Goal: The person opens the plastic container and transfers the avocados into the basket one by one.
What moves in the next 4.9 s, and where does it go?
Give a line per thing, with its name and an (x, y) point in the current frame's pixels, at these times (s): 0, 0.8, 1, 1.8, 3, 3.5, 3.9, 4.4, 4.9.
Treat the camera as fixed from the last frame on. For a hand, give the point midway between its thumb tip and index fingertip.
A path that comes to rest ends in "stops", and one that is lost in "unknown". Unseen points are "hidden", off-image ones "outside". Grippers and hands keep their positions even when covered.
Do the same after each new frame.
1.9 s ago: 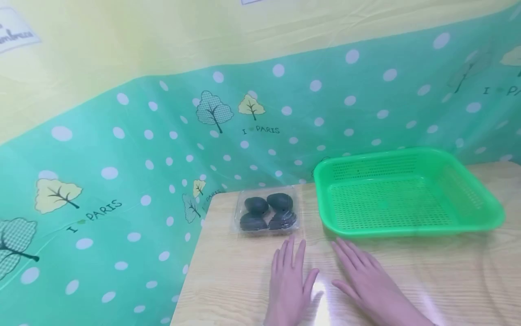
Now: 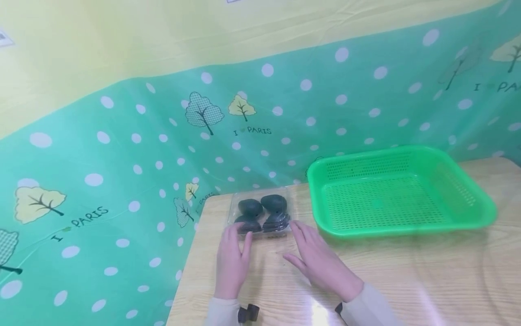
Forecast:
left hand: (243, 229) (218, 225) (214, 223) (221, 230) (222, 231) (222, 231) (223, 232) (225, 231) (229, 232)
right hand: (284, 239) (283, 224) (282, 222) (288, 222) (288, 229) (289, 229) (289, 228) (284, 229) (283, 228)

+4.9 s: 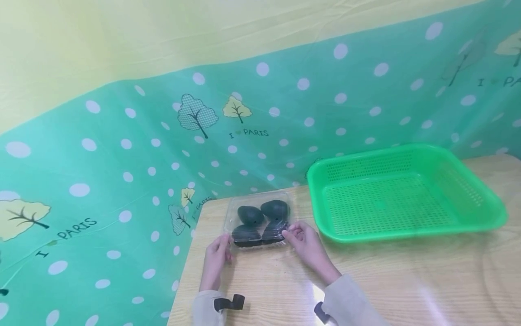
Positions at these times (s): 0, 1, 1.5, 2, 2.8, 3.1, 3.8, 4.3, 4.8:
left hand: (226, 239) (225, 241) (223, 242) (224, 241) (221, 242) (219, 240) (214, 230) (209, 223) (206, 212)
right hand: (283, 234) (282, 236) (281, 235) (281, 237) (284, 236) (284, 235) (284, 227) (283, 221) (279, 208)

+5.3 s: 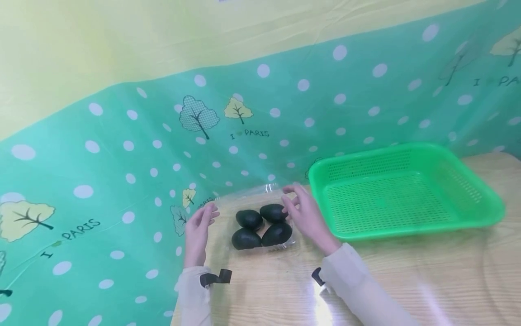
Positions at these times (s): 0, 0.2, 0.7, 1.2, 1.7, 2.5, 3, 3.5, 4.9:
left hand: (207, 206) (207, 204) (207, 195) (211, 191) (217, 196) (225, 213) (229, 222) (223, 223) (223, 234)
right hand: (279, 194) (278, 189) (280, 182) (280, 182) (281, 185) (277, 204) (277, 217) (275, 224) (265, 242)

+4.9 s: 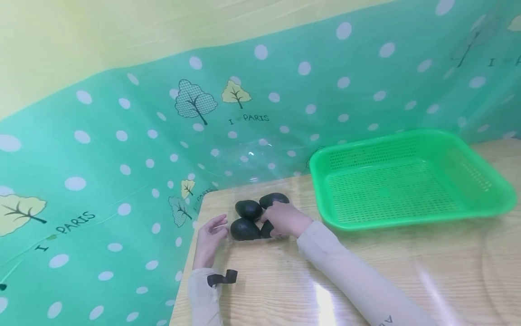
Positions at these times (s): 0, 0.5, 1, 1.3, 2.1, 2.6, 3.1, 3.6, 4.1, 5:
dark green avocado: (274, 227) (273, 227) (272, 225) (267, 219) (279, 203) (315, 195) (347, 187) (364, 195) (370, 200) (368, 205)
right hand: (264, 231) (263, 231) (262, 229) (257, 223) (272, 203) (309, 194) (342, 190) (358, 198) (362, 202) (358, 206)

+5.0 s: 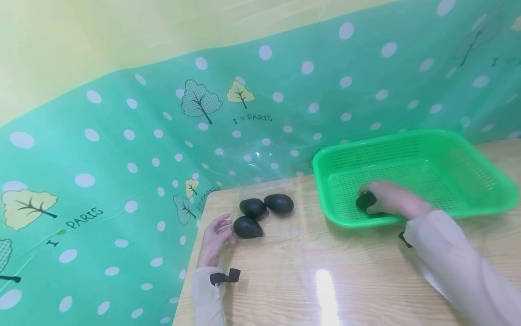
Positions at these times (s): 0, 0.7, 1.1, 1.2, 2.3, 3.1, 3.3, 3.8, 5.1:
right hand: (361, 205) (356, 192) (332, 186) (329, 186) (277, 205) (267, 207) (267, 206) (268, 210) (265, 205)

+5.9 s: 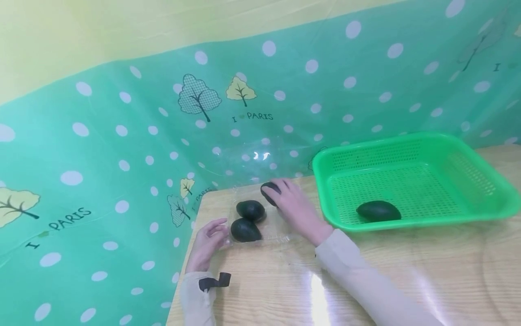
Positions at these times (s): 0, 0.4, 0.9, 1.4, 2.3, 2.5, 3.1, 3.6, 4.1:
dark green avocado: (274, 194) (284, 185) (303, 177) (327, 178) (342, 203) (342, 206) (342, 205) (342, 205) (343, 212)
right hand: (267, 197) (278, 187) (294, 179) (320, 177) (334, 203) (333, 205) (334, 204) (334, 203) (331, 187)

